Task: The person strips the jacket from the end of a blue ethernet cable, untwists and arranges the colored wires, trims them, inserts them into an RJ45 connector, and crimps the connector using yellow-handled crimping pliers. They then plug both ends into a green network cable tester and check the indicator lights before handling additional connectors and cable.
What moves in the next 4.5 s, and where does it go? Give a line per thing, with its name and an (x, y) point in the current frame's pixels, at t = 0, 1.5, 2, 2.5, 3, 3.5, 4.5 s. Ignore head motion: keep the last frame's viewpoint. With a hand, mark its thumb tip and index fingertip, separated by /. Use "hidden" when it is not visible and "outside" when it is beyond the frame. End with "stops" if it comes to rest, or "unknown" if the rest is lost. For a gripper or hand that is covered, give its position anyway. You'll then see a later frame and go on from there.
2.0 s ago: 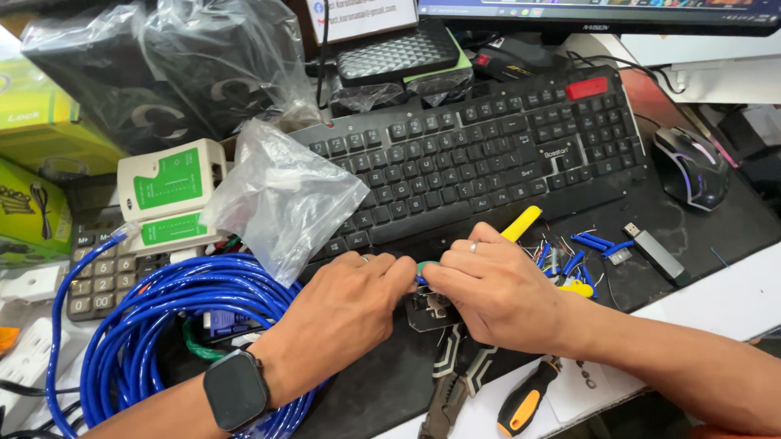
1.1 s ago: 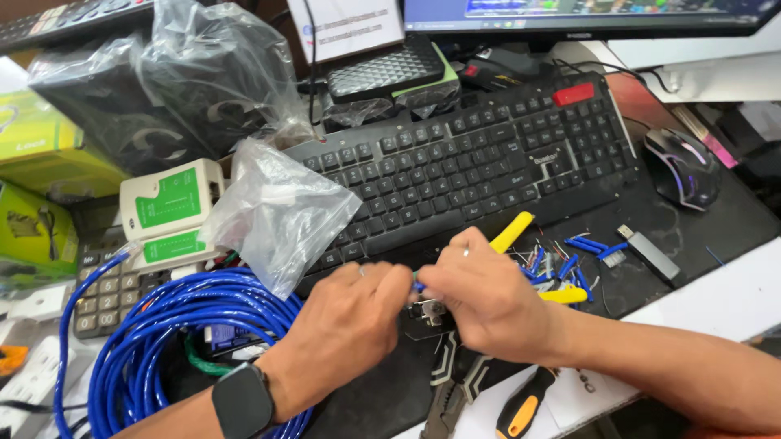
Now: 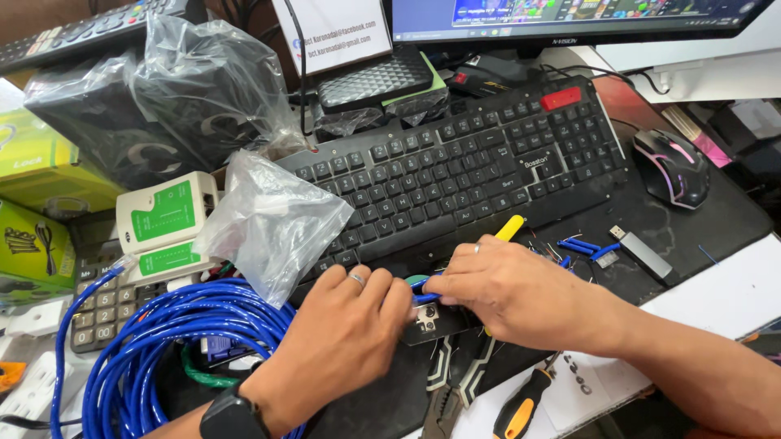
blue ethernet cable: (217, 307) (220, 308) (219, 309) (221, 311) (212, 311) (194, 315) (198, 315)
left hand: (409, 315)/(390, 309) (393, 313)/(391, 312) (404, 327)/(398, 321) (400, 328)/(396, 320) (407, 284)/(392, 284) (397, 276)/(411, 249) (409, 317)/(427, 300)
right hand: (456, 306)/(433, 295) (430, 303)/(427, 306) (439, 302)/(435, 304) (425, 306)/(432, 310) (421, 267)/(416, 283) (427, 260)/(411, 264) (425, 289)/(400, 288)

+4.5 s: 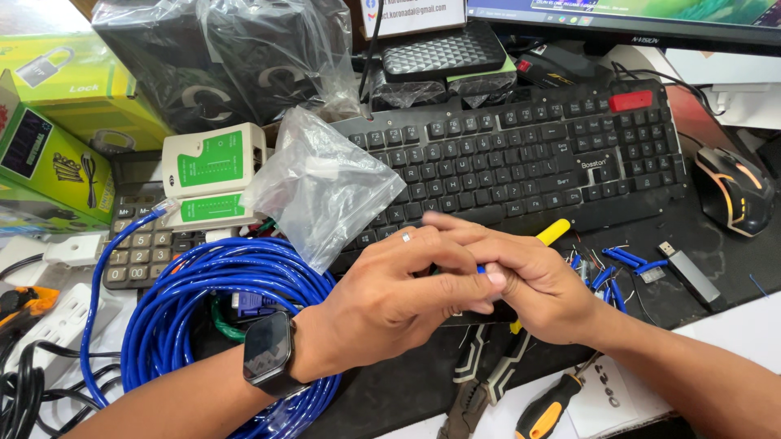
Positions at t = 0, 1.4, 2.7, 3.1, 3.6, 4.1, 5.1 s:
clear RJ45 connector: hidden (462, 272) (460, 271) (460, 271) (459, 268) (454, 279) (446, 298)
left hand: (469, 301)/(502, 284) (448, 270)/(461, 259) (449, 271)/(462, 255) (449, 271)/(462, 252) (452, 272)/(463, 247) (429, 314)/(421, 303) (424, 316)/(425, 304)
right hand: (482, 275)/(455, 270) (478, 294)/(472, 290) (473, 295)/(471, 276) (473, 296)/(471, 278) (478, 289)/(474, 271) (488, 306)/(478, 287) (482, 310)/(480, 312)

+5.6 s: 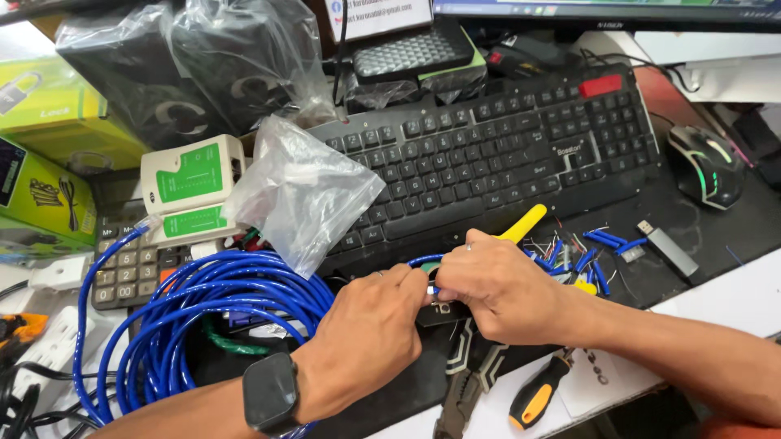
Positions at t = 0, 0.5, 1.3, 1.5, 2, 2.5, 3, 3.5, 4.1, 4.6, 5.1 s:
blue ethernet cable: (248, 282) (249, 280) (248, 281) (250, 280) (250, 279) (248, 282) (253, 282) (262, 286) (236, 289) (228, 292) (207, 294)
clear RJ45 connector: (431, 290) (430, 292) (425, 276) (424, 277) (424, 282) (425, 284) (468, 262) (534, 225) (487, 172) (481, 216) (446, 180)
yellow-handled crimping pliers: (454, 312) (454, 312) (454, 312) (454, 312) (454, 312) (454, 312) (454, 312) (454, 312) (454, 312) (487, 293) (515, 219)
left hand: (406, 311)/(411, 300) (409, 311)/(412, 301) (408, 288)/(409, 283) (410, 293)/(407, 289) (404, 304)/(409, 292) (409, 303)/(410, 295) (448, 272)/(451, 194) (517, 228)/(542, 166) (452, 183)/(462, 161) (441, 210)/(464, 189) (421, 185)/(437, 160)
right hand: (460, 294)/(459, 298) (465, 294)/(459, 297) (447, 281)/(450, 282) (444, 281)/(455, 283) (457, 292)/(458, 294) (441, 288)/(450, 292) (484, 264)/(470, 248) (523, 214)/(518, 200) (510, 354)/(477, 242) (505, 326)/(461, 256) (493, 263)/(512, 211)

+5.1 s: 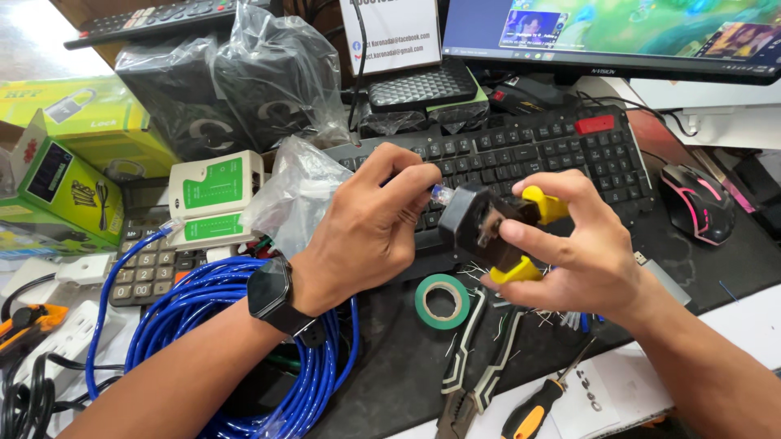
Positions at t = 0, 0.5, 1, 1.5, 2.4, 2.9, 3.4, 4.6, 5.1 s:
blue ethernet cable: (226, 283) (227, 284) (222, 279) (229, 278) (227, 278) (226, 280) (230, 278) (243, 279) (244, 277)
yellow-handled crimping pliers: (504, 232) (497, 228) (489, 224) (481, 240) (478, 237) (475, 240) (469, 242) (484, 222) (491, 223)
left hand: (422, 199)/(437, 176) (412, 209)/(442, 178) (413, 203)/(439, 179) (431, 209)/(416, 213) (436, 209)/(428, 216) (433, 216)/(408, 217) (430, 225)/(410, 228) (417, 198)/(400, 216) (429, 209)/(414, 227)
right hand: (486, 276)/(502, 224) (490, 269)/(478, 233) (489, 269)/(470, 232) (471, 283)/(453, 242) (469, 290)/(453, 242) (465, 292)/(451, 239) (463, 296)/(445, 246) (513, 214)/(526, 180) (517, 232)/(533, 202)

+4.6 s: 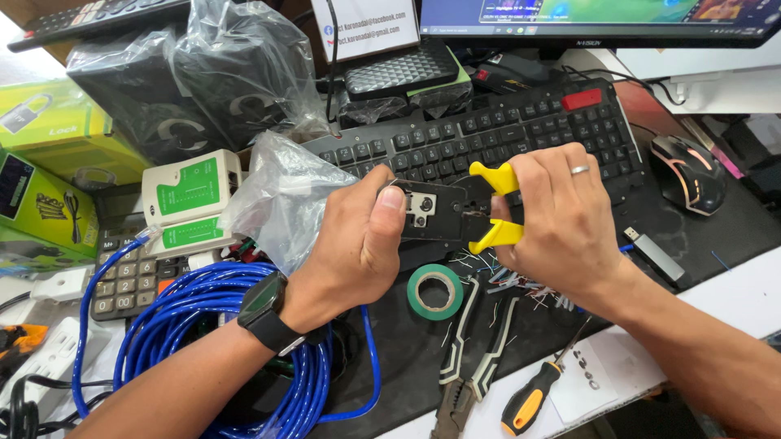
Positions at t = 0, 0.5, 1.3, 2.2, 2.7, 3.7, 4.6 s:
blue ethernet cable: (220, 289) (220, 288) (204, 290) (215, 287) stops
clear RJ45 connector: hidden hidden hidden hidden hidden (410, 161) (454, 214)
yellow-handled crimping pliers: (470, 212) (478, 212) (486, 206) (480, 209) (482, 208) (486, 287) (464, 304)
left hand: (398, 191)/(383, 210) (411, 202)/(399, 220) (405, 209)/(410, 188) (413, 208)/(411, 195) (420, 204)/(412, 192) (401, 176)/(411, 150) (438, 224)/(444, 201)
right hand: (501, 200)/(512, 164) (506, 217)/(521, 186) (516, 194)/(537, 171) (512, 206)/(526, 174) (506, 206)/(520, 172) (508, 303)/(478, 231) (477, 307)/(468, 245)

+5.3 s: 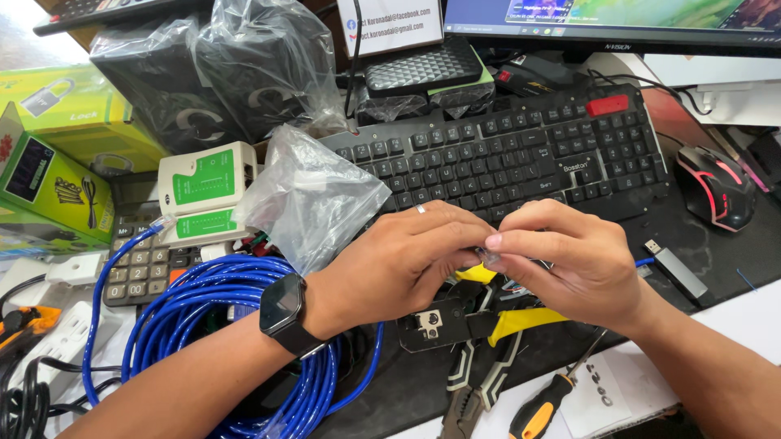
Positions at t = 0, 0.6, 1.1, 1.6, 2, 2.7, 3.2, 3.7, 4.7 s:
blue ethernet cable: (236, 282) (236, 281) (236, 281) (237, 282) (237, 282) (230, 289) (192, 309) (219, 299) (238, 299)
clear RJ45 connector: (491, 259) (493, 243) (492, 241) (487, 240) (486, 240) (534, 196) (540, 202) (503, 188) (462, 203)
left hand: (469, 263)/(492, 237) (477, 257)/(485, 230) (477, 255)/(473, 237) (474, 253)/(464, 240) (472, 253)/(462, 240) (470, 234)/(479, 205) (466, 263)/(469, 233) (121, 236)/(117, 213) (200, 256)/(204, 148)
right hand: (494, 258)/(494, 237) (501, 243)/(489, 219) (500, 246)/(487, 217) (498, 244)/(483, 215) (497, 245)/(481, 216) (534, 205)/(527, 178) (543, 207)/(510, 205) (512, 200)/(483, 211) (463, 228)/(432, 201)

